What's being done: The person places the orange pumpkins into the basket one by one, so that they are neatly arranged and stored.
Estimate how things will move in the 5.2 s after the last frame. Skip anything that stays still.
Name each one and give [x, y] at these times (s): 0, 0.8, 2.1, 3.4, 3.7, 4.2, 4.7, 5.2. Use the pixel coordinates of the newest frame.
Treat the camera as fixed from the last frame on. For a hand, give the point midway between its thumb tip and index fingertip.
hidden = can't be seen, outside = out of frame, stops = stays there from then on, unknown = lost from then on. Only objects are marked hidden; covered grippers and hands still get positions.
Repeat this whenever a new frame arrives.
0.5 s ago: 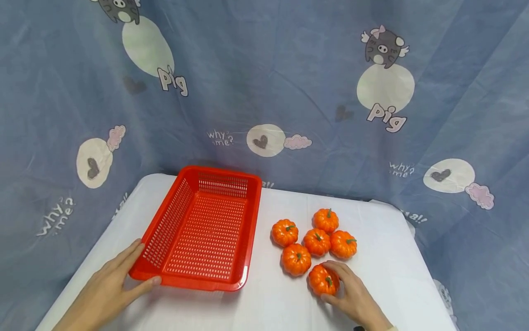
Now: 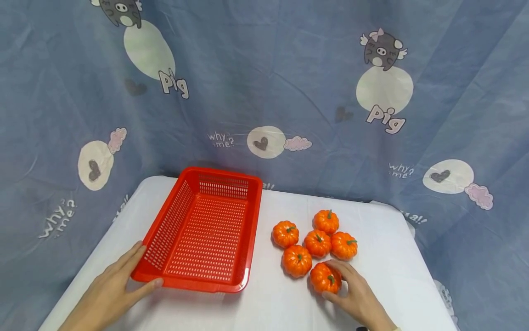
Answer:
small orange pumpkin: [326, 279] [308, 259] [247, 235] [188, 219] [185, 237] [182, 251] stops
right hand: [314, 275] [298, 257] [238, 233] [180, 217] [178, 234] [173, 248] stops

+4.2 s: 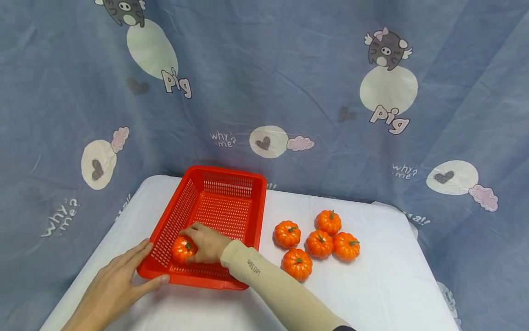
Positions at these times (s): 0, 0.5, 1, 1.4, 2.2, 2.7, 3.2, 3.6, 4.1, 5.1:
right hand: [175, 247] [174, 249] [174, 248] [169, 242] [211, 228] [248, 227] [275, 243] [284, 251] [285, 259] [287, 261]

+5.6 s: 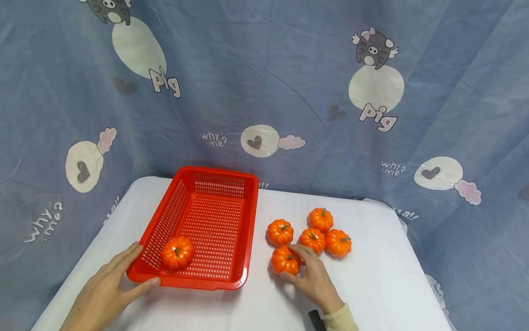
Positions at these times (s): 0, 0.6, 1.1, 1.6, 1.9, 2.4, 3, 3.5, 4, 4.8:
small orange pumpkin: [286, 261] [280, 252] [270, 243] [253, 240] [243, 240] [234, 239] [220, 234] [212, 238] [210, 255] [213, 260]
right hand: [277, 259] [271, 252] [262, 242] [245, 240] [234, 238] [225, 238] [210, 232] [201, 237] [200, 253] [200, 257]

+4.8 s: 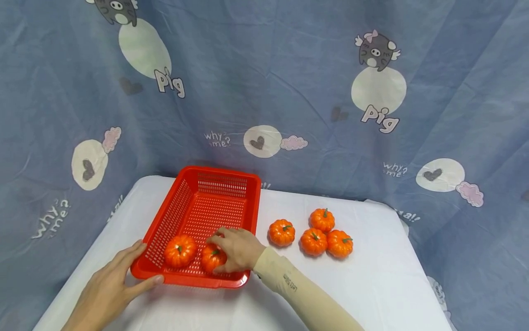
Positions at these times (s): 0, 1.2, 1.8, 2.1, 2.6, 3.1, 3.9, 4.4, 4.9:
right hand: [203, 255] [247, 239] [298, 235] [317, 238] [330, 238] [332, 241] stops

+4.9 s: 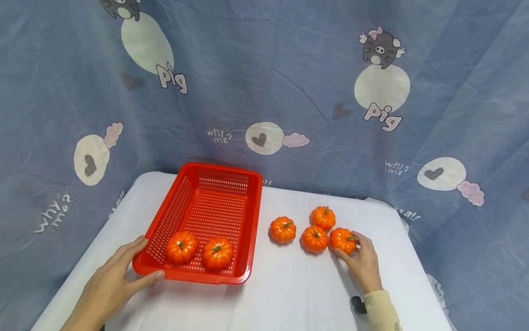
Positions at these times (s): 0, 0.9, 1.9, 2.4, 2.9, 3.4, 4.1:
small orange pumpkin: [342, 242] [338, 232] [305, 227] [283, 225] [263, 210] [238, 194] [200, 189]
right hand: [334, 240] [331, 231] [298, 228] [277, 225] [258, 210] [233, 193] [195, 188]

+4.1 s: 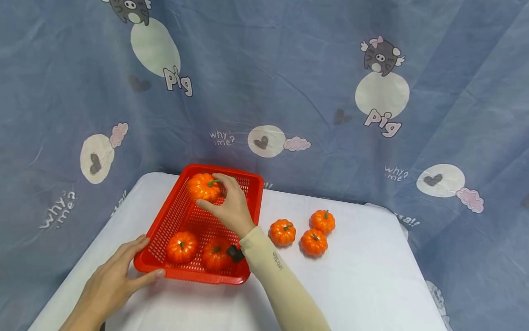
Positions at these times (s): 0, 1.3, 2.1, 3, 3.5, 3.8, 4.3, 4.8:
small orange pumpkin: [203, 188] [194, 210] [194, 219] stops
right hand: [198, 188] [186, 208] [188, 217] [188, 212] [192, 205] [197, 207] [207, 208] [232, 210]

